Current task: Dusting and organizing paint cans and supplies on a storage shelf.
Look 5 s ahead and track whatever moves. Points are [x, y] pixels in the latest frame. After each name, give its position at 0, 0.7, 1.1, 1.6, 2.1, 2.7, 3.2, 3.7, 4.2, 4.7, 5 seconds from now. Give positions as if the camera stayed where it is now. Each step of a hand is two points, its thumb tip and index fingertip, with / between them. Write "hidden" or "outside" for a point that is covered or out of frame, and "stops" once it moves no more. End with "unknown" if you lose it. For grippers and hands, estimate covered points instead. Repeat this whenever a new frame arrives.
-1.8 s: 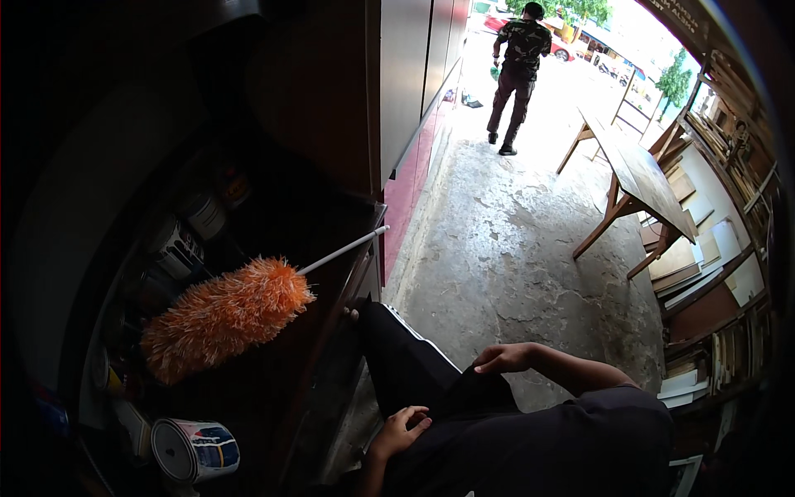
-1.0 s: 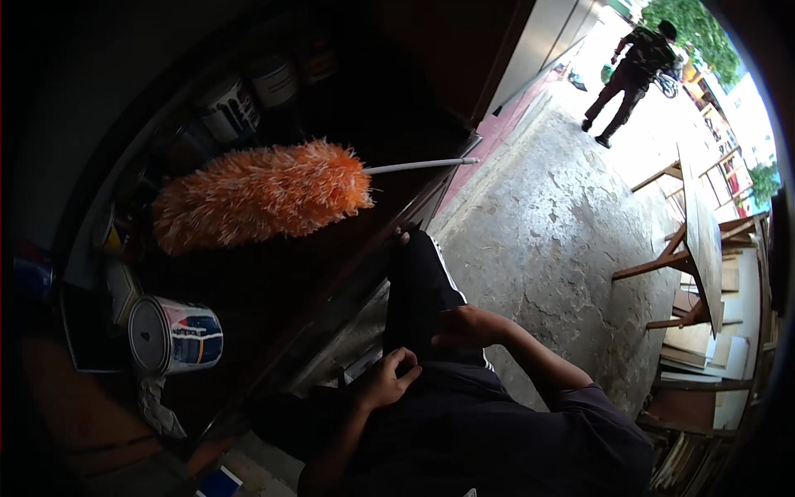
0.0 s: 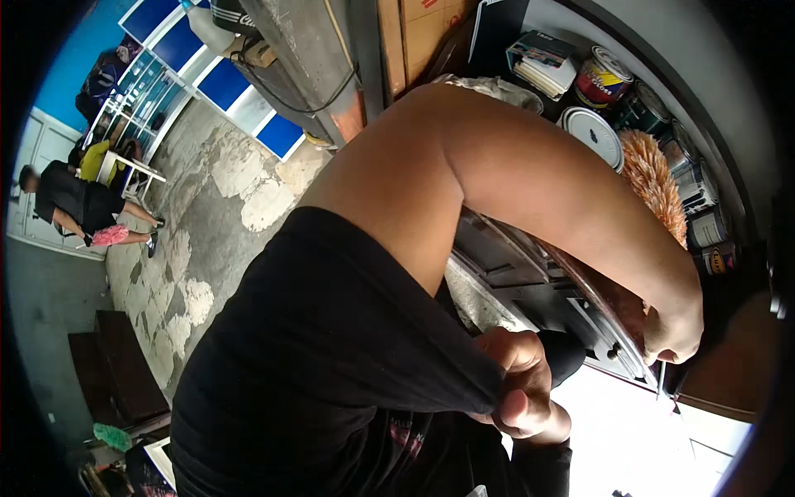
left hand: [674, 345]/[674, 328] [648, 408]/[649, 393] [642, 412]/[646, 395] [635, 421]/[642, 402] [620, 415]/[626, 398] [602, 415]/[612, 398] [651, 393]/[666, 376] [661, 396]/[667, 379] [659, 405]/[662, 391] [616, 408]/[627, 395] [571, 361]/[580, 351]
right hand: [467, 401]/[444, 380] [554, 409]/[464, 411] [593, 410]/[485, 432] [645, 419]/[523, 467] [648, 422]/[512, 496] [680, 378]/[500, 484] [693, 378]/[531, 436] [682, 358]/[552, 361] [694, 408]/[503, 468] [541, 356]/[433, 347] [404, 323]/[409, 302]

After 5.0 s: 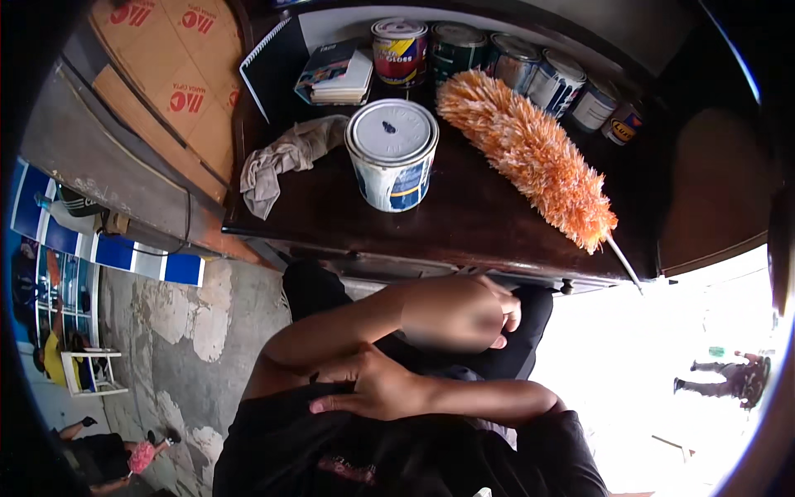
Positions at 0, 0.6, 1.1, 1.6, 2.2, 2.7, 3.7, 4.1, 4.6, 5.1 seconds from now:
orange feather duster: [537, 159] [537, 159] [537, 159] [537, 159] [537, 159] [537, 159] [531, 174] [546, 155] [544, 156] [495, 159]
white and blue paint can: [393, 154] [393, 154] [390, 161] outside outside stops
red and yellow gloss paint can: [400, 52] [400, 52] [400, 52] [400, 52] [400, 52] [400, 52] [400, 52] [400, 52] [395, 61] [334, 183]
left hand: [501, 347]/[506, 329] [343, 340]/[339, 327] [333, 339]/[329, 323] [328, 335]/[326, 322] [328, 332]/[325, 321] [265, 372]/[280, 327] [504, 441]/[501, 367] [409, 78]/[388, 47] [410, 60]/[375, 40] [346, 211]/[300, 174]
right hand: [317, 415]/[313, 394] [408, 279]/[423, 216] [378, 206]/[438, 137] [347, 8]/outside outside [501, 209]/[508, 178] [594, 248]/[607, 234] [600, 244]/[611, 239] [598, 240]/[607, 237] [582, 232]/[587, 222]

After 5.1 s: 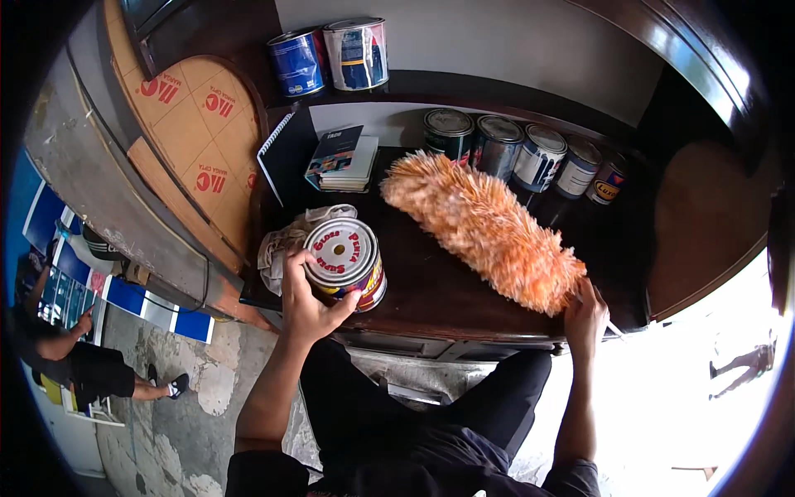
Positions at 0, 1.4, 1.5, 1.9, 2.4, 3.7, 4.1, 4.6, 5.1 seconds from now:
orange feather duster: [491, 234] [426, 273] [428, 283] [397, 323] [432, 308] [456, 275] [467, 272] [472, 267] [486, 276]
red and yellow gloss paint can: [345, 263] [251, 284] [237, 298] [217, 326] [280, 281] [412, 249] [407, 255] [421, 261] [429, 272]
left hand: [356, 287]/[316, 254] [264, 319]/[194, 291] [249, 336]/[178, 304] [232, 367]/[155, 337] [294, 326]/[215, 268] [412, 285]/[370, 224] [397, 295]/[374, 228] [404, 305]/[394, 239] [422, 321]/[406, 248]
right hand: [573, 293]/[577, 283] [548, 309]/[553, 315] [551, 307]/[556, 311] [529, 318]/[535, 321] [542, 340]/[544, 341] [535, 363]/[537, 373] [536, 355]/[537, 367] [525, 353]/[526, 363] [530, 359]/[531, 366]

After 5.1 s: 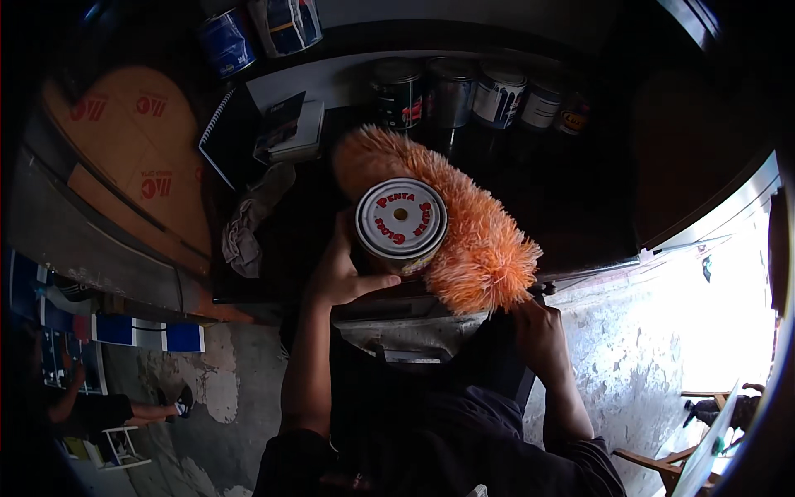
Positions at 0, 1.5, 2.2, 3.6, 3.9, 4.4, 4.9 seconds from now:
orange feather duster: [462, 221] [480, 188] [497, 170] [522, 146] [519, 146] [448, 129] [405, 174]
red and yellow gloss paint can: [401, 227] [421, 213] [360, 19] [353, 4] stops
dark green paint can: [397, 94] [397, 94] [397, 94] [403, 92] [349, 155] [287, 303] [251, 378]
left hand: [402, 281]/[371, 207] [435, 257]/[389, 190] [394, 31]/[316, 17] [418, 97]/[379, 70] [367, 173]/[317, 128] [313, 346]/[237, 301] [281, 413]/[201, 374]
right hand: [524, 303]/[526, 311] [535, 294]/[535, 299] [569, 229]/[570, 227] [582, 226]/[584, 223] [582, 225]/[582, 224] [519, 171]/[524, 178] [507, 208]/[513, 211]

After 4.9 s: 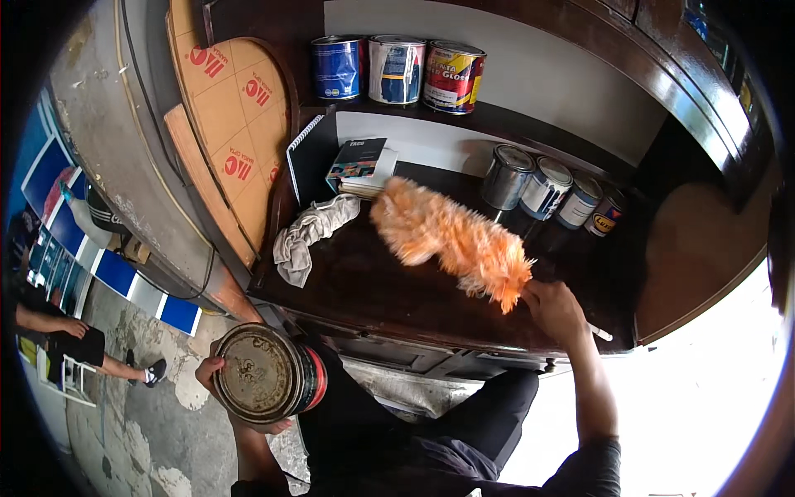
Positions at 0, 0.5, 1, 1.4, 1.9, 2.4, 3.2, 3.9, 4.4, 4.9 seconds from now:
orange feather duster: [453, 240] [426, 279] [384, 300] [457, 268] [519, 264] [505, 251] [508, 261] [506, 283] [408, 367] [531, 268]
dark green paint can: [270, 374] [259, 371] [259, 390] [279, 381] [381, 285] [422, 259] [435, 261] [346, 266] [265, 288] [406, 236]
left hand: [287, 415]/[219, 354] [232, 402]/[203, 349] [184, 376]/[235, 349] [209, 366]/[249, 333] [388, 333]/[323, 244] [437, 296]/[396, 232] [437, 300]/[401, 237] [343, 312]/[296, 257] [257, 334]/[213, 277] [432, 255]/[379, 224]
right hand: [532, 289]/[536, 293] [517, 338]/[521, 339] [501, 342]/[506, 341] [517, 337]/[521, 336] [565, 343]/[565, 353] [582, 346]/[581, 353] [550, 354]/[550, 364] [543, 357]/[542, 356] [510, 388]/[512, 381] [566, 372]/[563, 368]

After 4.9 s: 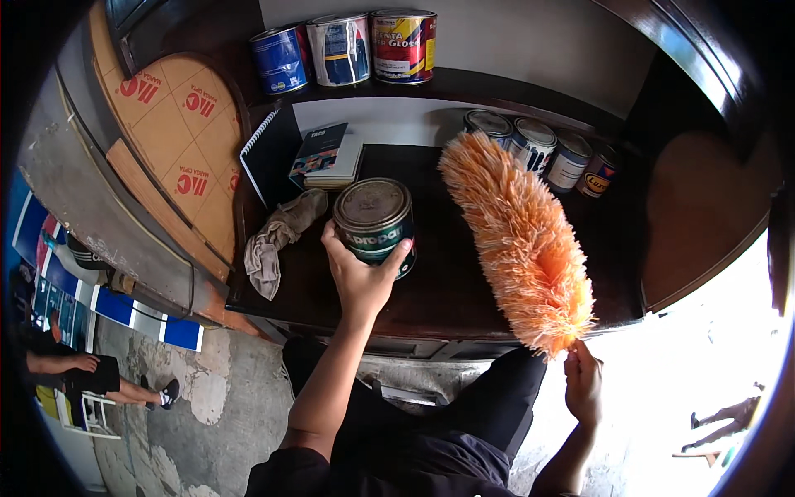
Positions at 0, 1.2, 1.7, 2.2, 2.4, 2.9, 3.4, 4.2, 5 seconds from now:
orange feather duster: [524, 242] [442, 185] [445, 188] [452, 190] [447, 187] stops
dark green paint can: [375, 226] [433, 255] stops
left hand: [408, 242]/[348, 215] [471, 370]/[461, 331] [573, 402]/[577, 392] [566, 381]/[556, 378] [551, 371]/[534, 373] [506, 383]/[507, 378] [527, 390]/[537, 364] [488, 397]/[532, 377] [515, 387]/[509, 384]
right hand: [573, 353]/[570, 349] [487, 228]/[482, 217] [479, 227]/[478, 224] [485, 225]/[480, 223] [485, 224]/[480, 223] [486, 224]/[477, 219] [491, 222]/[483, 216] [499, 222]/[498, 222] [496, 223]/[493, 216]

